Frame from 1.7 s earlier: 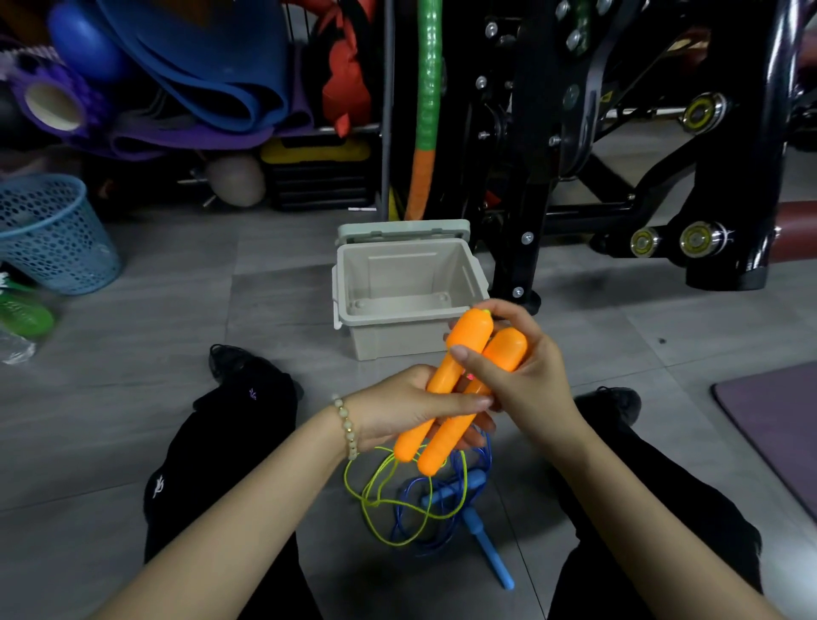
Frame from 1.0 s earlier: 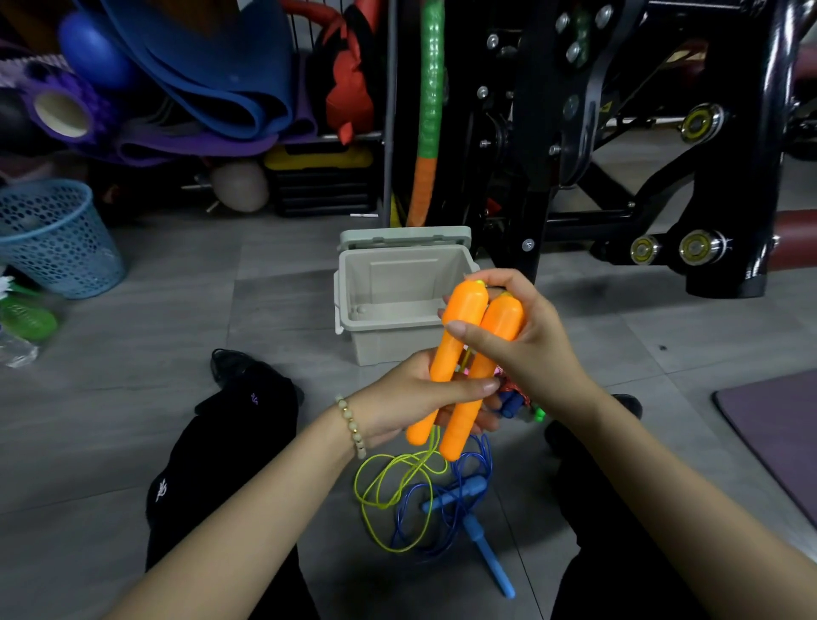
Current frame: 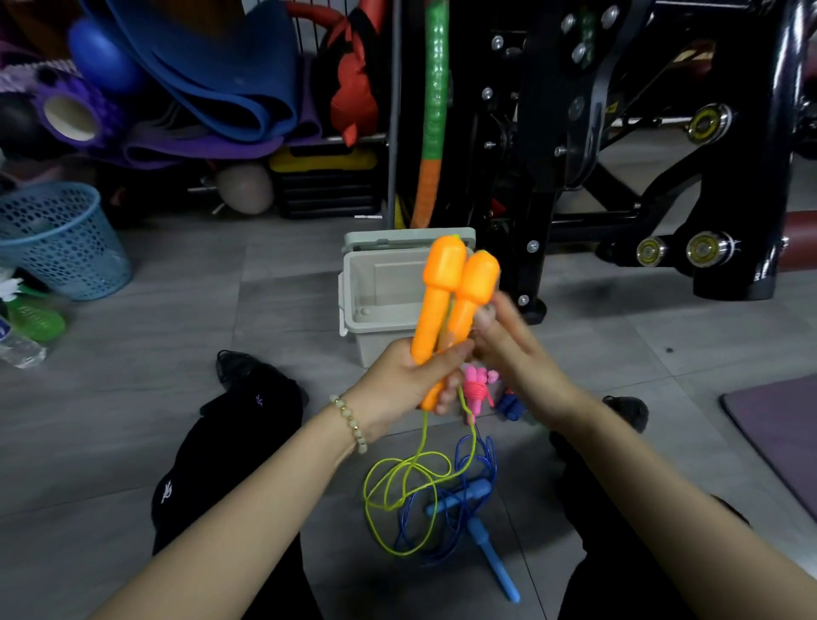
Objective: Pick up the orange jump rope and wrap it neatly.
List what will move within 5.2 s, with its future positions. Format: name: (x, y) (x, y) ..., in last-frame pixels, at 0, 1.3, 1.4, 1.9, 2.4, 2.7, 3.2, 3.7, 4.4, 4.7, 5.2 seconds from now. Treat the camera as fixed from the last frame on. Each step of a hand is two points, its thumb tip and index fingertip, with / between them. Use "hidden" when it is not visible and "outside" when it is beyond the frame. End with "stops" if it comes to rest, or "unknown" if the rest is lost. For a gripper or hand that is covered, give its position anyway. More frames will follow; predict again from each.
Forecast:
orange-handled jump rope with yellow cord: (448, 330) (471, 332) (479, 335) (485, 360) (461, 351) (446, 330) (414, 302) (416, 325) (456, 356) (466, 366) (466, 364)
left hand: (470, 344)/(470, 363) (480, 346)/(459, 376) (491, 356)/(460, 382) (490, 366)/(450, 381) (464, 340)/(437, 393) (442, 301)/(442, 382) (416, 275)/(429, 342) (426, 304)/(411, 342) (479, 363)/(439, 379) (479, 373)/(425, 379) (473, 358)/(422, 367)
right hand: (464, 318)/(446, 304) (458, 285)/(472, 283) (451, 288)/(470, 286) (432, 318)/(450, 331) (494, 307)/(422, 324) (495, 337)/(435, 338) (438, 338)/(418, 338) (451, 358)/(447, 335) (454, 335)/(462, 328) (451, 348)/(477, 344) (446, 336)/(458, 337)

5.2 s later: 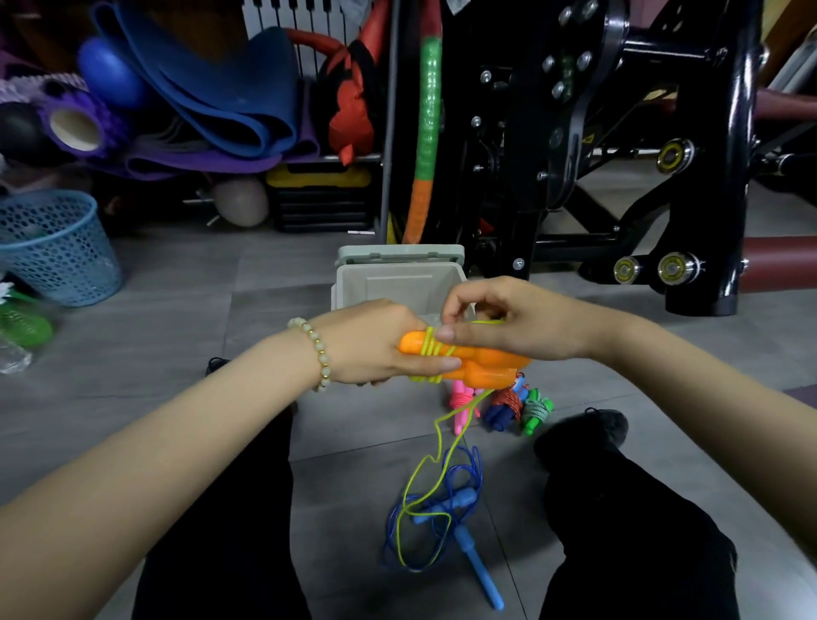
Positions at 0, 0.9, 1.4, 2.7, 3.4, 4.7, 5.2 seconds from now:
orange-handled jump rope with yellow cord: (453, 360) (444, 362) (428, 327) (422, 350) (426, 356) (467, 384) (440, 342)
left hand: (459, 355)/(413, 365) (442, 346)/(414, 382) (412, 299)/(411, 354) (424, 325)/(411, 361) (449, 380)/(427, 368) (476, 385)/(439, 393) (437, 321)/(429, 368)
right hand: (435, 334)/(446, 336) (462, 297)/(425, 332) (430, 325)/(439, 342) (440, 356)/(468, 355) (444, 365)/(444, 345) (442, 332)/(461, 360) (454, 359)/(434, 351)

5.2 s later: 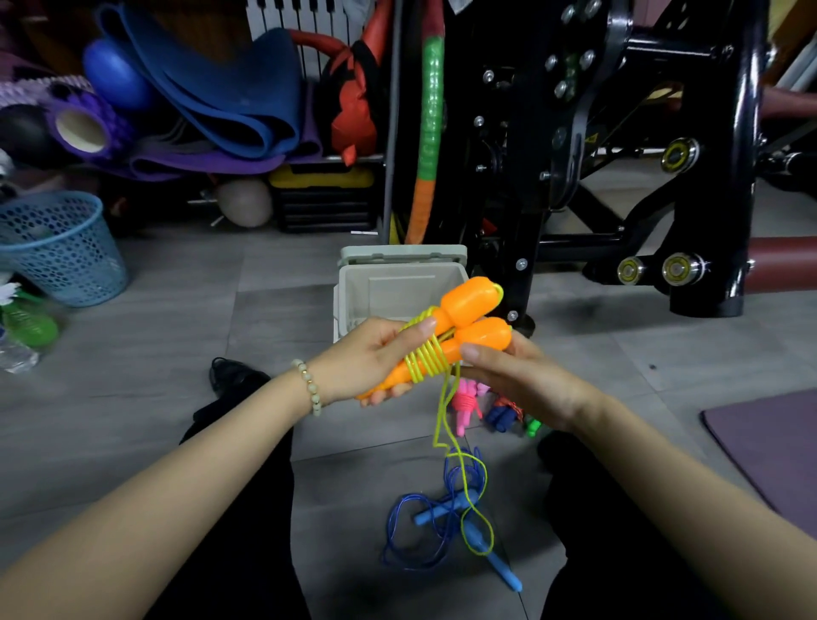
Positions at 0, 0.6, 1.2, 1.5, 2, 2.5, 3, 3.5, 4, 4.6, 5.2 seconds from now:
orange-handled jump rope with yellow cord: (439, 344) (395, 309) (430, 360) (436, 358) (447, 368) (429, 366) (417, 349) (389, 312) (419, 360) (439, 378) (441, 386)
left hand: (436, 322)/(428, 369) (395, 286)/(403, 307) (439, 354)/(424, 361) (449, 374)/(431, 360) (455, 377)/(420, 368) (439, 358)/(425, 372) (430, 336)/(416, 341) (394, 289)/(394, 316) (421, 320)/(405, 361) (449, 394)/(409, 381) (453, 384)/(434, 397)
right hand: (452, 362)/(434, 353) (439, 346)/(433, 368) (439, 339)/(449, 326) (436, 345)/(464, 329) (426, 338)/(445, 333) (429, 342)/(418, 333) (422, 352)/(412, 342) (416, 362)/(419, 372) (430, 333)/(434, 329) (437, 355)/(459, 353) (459, 322)/(445, 346)

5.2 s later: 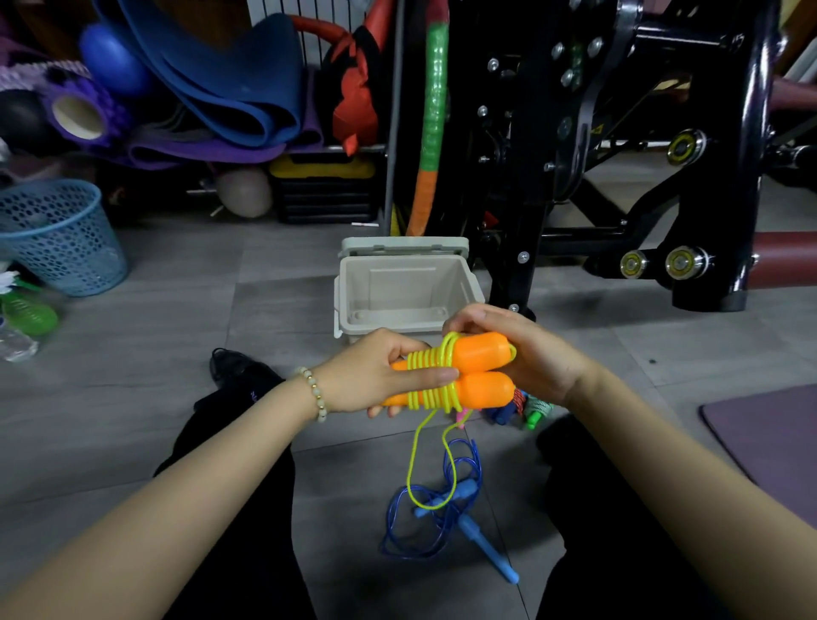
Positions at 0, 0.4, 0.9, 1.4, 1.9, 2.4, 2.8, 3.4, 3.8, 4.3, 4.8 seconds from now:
orange-handled jump rope with yellow cord: (444, 377) (431, 349) (411, 306) (423, 347) (437, 372) (462, 369) (460, 380) (430, 346) (427, 328) (401, 309) (437, 383)
left hand: (457, 374)/(437, 388) (444, 337)/(426, 363) (417, 290)/(417, 313) (431, 309)/(426, 341) (449, 385)/(429, 374) (469, 368)/(432, 362) (466, 366)/(438, 382) (441, 330)/(416, 338) (425, 303)/(429, 327) (404, 290)/(396, 325) (453, 364)/(423, 377)
right hand: (463, 312)/(449, 337) (464, 322)/(430, 338) (431, 352)/(417, 362) (432, 326)/(437, 334) (428, 357)/(441, 346) (427, 334)/(477, 332) (438, 333)/(444, 333) (442, 358)/(419, 332) (428, 351)/(412, 341) (406, 367)/(408, 368) (426, 355)/(445, 344)

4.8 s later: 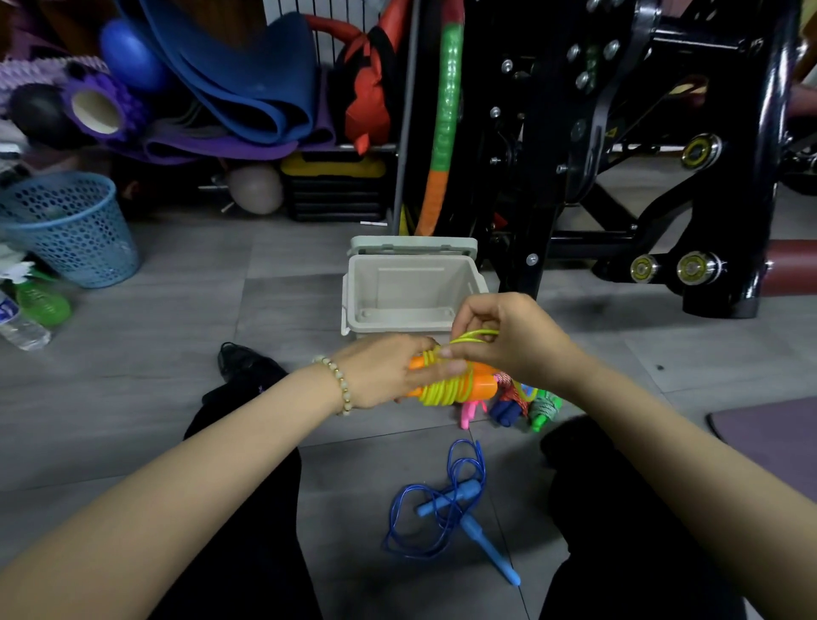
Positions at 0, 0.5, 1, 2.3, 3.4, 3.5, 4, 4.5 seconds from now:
orange-handled jump rope with yellow cord: (447, 381) (471, 390) (466, 419) (436, 358) (438, 365) (439, 380) (434, 402) (426, 420)
left hand: (463, 362)/(432, 374) (472, 397)/(435, 384) (473, 413)/(422, 397) (418, 327)/(434, 353) (426, 340)/(438, 359) (428, 355)/(439, 374) (431, 379)/(427, 403) (435, 393)/(417, 361)
right hand: (436, 353)/(456, 341) (453, 361)/(481, 360) (461, 378)/(455, 361) (476, 376)/(438, 367) (461, 363)/(454, 356) (455, 380)/(453, 372) (445, 399)/(450, 398) (442, 409)/(439, 412)

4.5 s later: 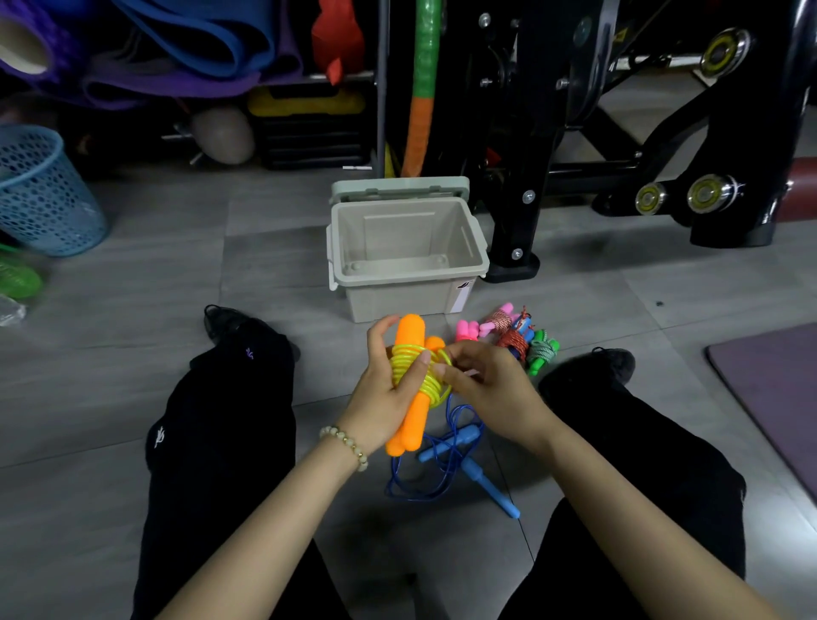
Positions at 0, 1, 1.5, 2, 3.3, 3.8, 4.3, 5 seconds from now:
orange-handled jump rope with yellow cord: (417, 377) (442, 403) (431, 396) (422, 418) (427, 388) (427, 396) (422, 377) (414, 366)
left hand: (426, 348)/(405, 315) (441, 383)/(442, 383) (436, 374)/(430, 375) (432, 393)/(428, 392) (441, 359)/(442, 370) (430, 368)/(430, 370) (421, 345)/(428, 352) (412, 338)/(388, 298)
right hand: (435, 364)/(432, 368) (453, 366)/(452, 366) (444, 380)/(450, 368) (440, 395)/(434, 403) (445, 362)/(455, 370) (443, 369)/(447, 369) (431, 367)/(432, 359) (415, 349)/(426, 347)

